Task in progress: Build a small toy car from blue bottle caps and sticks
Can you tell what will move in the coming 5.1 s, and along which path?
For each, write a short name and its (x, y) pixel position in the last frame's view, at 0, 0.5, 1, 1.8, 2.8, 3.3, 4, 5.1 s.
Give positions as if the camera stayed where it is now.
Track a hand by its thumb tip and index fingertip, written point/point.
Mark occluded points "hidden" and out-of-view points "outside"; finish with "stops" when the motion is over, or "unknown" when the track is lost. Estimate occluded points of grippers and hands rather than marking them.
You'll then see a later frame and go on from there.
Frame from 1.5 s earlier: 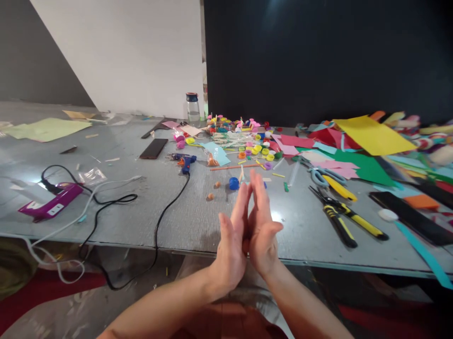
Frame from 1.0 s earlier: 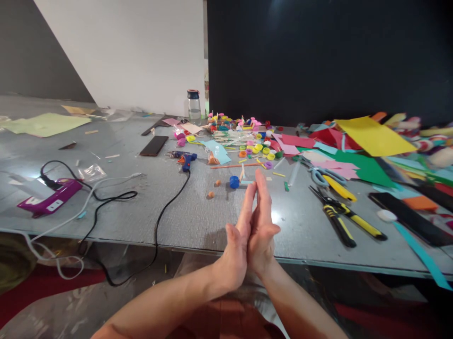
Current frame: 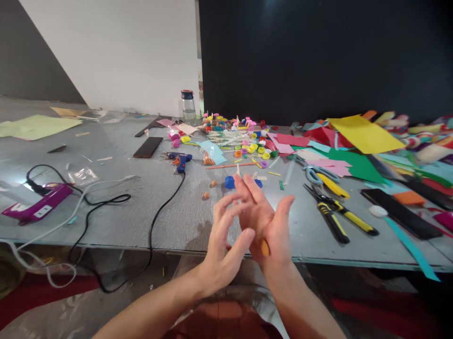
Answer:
flattened orange clay piece: (265, 248) (266, 252) (254, 232) (254, 232) (246, 215) (259, 256) hidden (234, 255)
left hand: (253, 228)/(257, 205) (269, 258)/(268, 254) (256, 234)/(248, 229) (237, 220)/(249, 210) (214, 197)/(256, 189) (227, 200)/(260, 193) (209, 203)/(252, 187) (210, 196)/(247, 182)
right hand: (292, 193)/(243, 174) (293, 187)/(244, 178) (256, 238)/(256, 232) (259, 231)/(258, 227) (288, 269)/(263, 224) (291, 236)/(254, 208) (254, 253)/(230, 196) (278, 230)/(242, 187)

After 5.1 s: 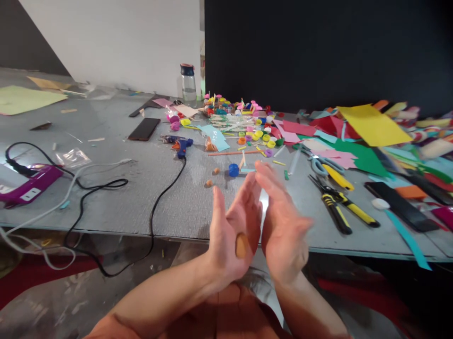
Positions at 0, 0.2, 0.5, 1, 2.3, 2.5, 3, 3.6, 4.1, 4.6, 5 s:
flattened orange clay piece: (241, 246) (244, 253) (242, 249) (235, 254) (248, 257) (250, 254) (278, 195) (266, 176) stops
left hand: (215, 184)/(257, 170) (220, 185)/(265, 173) (218, 184)/(264, 169) (210, 179)/(267, 166) (225, 178)/(282, 173) (226, 175)/(281, 168) (279, 196)/(277, 192) (265, 175)/(265, 177) (264, 174)/(263, 174) stops
right hand: (301, 224)/(256, 175) (253, 227)/(247, 176) (278, 230)/(251, 180) (260, 325)/(241, 238) (258, 267)/(250, 250) (261, 255)/(256, 254) (280, 199)/(281, 195) (271, 177)/(267, 176) (271, 180)/(266, 174) (271, 179)/(267, 175) (261, 185)/(263, 172)

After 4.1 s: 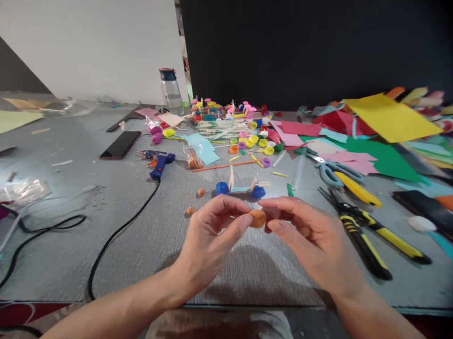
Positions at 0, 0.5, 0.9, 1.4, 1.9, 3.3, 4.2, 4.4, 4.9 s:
flattened orange clay piece: (257, 218) (257, 220) (257, 218) (257, 217) (284, 182) (255, 181) stops
left hand: (257, 216)/(254, 216) (258, 214)/(258, 217) (255, 212)/(255, 212) (250, 207)/(256, 210) (258, 228)/(258, 214) (262, 244)/(266, 223) (264, 246)/(269, 228) stops
right hand: (269, 222)/(260, 214) (268, 219)/(262, 213) (254, 228)/(254, 210) (257, 226)/(254, 209) (284, 186)/(279, 176) (253, 183)/(254, 176) (251, 183)/(253, 173) (252, 183)/(252, 172) (257, 180)/(255, 177)

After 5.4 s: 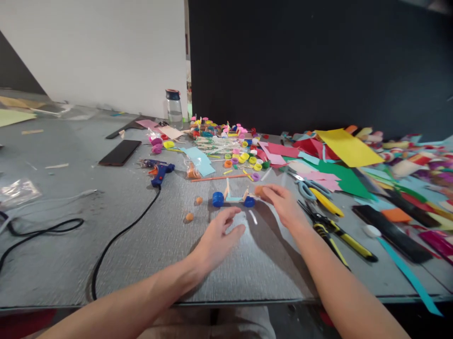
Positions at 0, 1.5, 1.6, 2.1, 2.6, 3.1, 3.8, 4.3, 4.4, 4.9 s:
flattened orange clay piece: (259, 191) (230, 218) (231, 219) stops
toy car of blue caps and sticks: (234, 199) (224, 223) stops
left hand: (243, 226)/(243, 214) (231, 226)/(237, 229) (231, 226)/(237, 229) (230, 228)/(238, 229) (231, 227)/(238, 229) (230, 227)/(236, 231) (230, 229)/(238, 227) stops
right hand: (261, 188)/(258, 189) (236, 223)/(229, 217) (237, 224)/(230, 218) (236, 229)/(229, 222) (239, 226)/(229, 219) (241, 225)/(229, 219) (242, 243)/(227, 227) (240, 230)/(233, 216) stops

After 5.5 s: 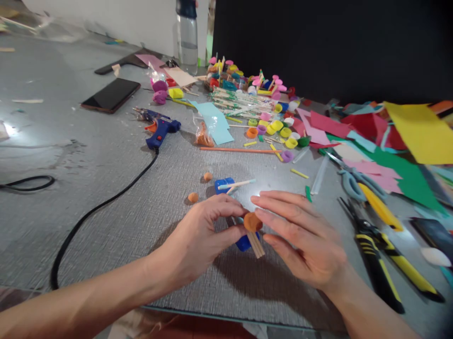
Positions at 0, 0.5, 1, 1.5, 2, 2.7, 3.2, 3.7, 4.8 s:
flattened orange clay piece: (252, 222) (253, 222) (253, 221) (253, 222) (254, 222) (254, 220) (256, 220) (284, 214) (301, 195)
toy car of blue caps and sticks: (236, 213) (237, 213) (237, 213) (237, 213) (237, 213) (237, 211) (239, 211) (241, 214) (251, 190)
left hand: (249, 226)/(256, 225) (251, 229)/(256, 220) (255, 235)/(255, 213) (247, 219)/(251, 214) (247, 223)/(256, 216) (248, 229)/(248, 214) (253, 232)/(257, 217) (253, 224)/(256, 220) (254, 187)/(256, 187)
right hand: (266, 235)/(253, 218) (273, 222)/(263, 208) (260, 230)/(256, 214) (262, 227)/(255, 214) (263, 229)/(256, 216) (262, 230)/(254, 211) (262, 226)/(257, 218) (287, 221)/(289, 214) (310, 202)/(298, 190)

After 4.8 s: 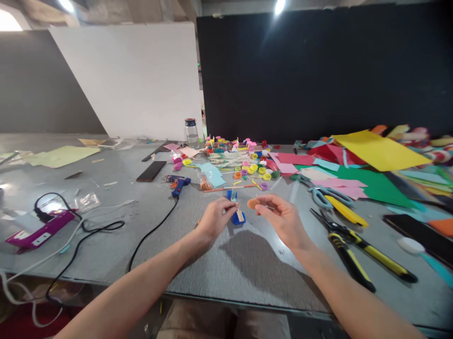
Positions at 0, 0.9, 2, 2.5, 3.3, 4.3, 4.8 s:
flattened orange clay piece: (253, 203) (247, 212) (244, 216) (245, 215) (241, 213) (240, 214) (243, 220)
left hand: (237, 207)/(241, 208) (243, 213)/(250, 219) (240, 211)/(245, 215) (238, 207)/(245, 210) (240, 211)/(247, 212) (241, 211)/(245, 212) (243, 216)/(245, 217)
right hand: (255, 205)/(253, 202) (252, 218)/(245, 206) (252, 217)/(245, 211) (252, 216)/(245, 211) (252, 220)/(243, 204) (249, 227)/(240, 205) (252, 225)/(241, 205)

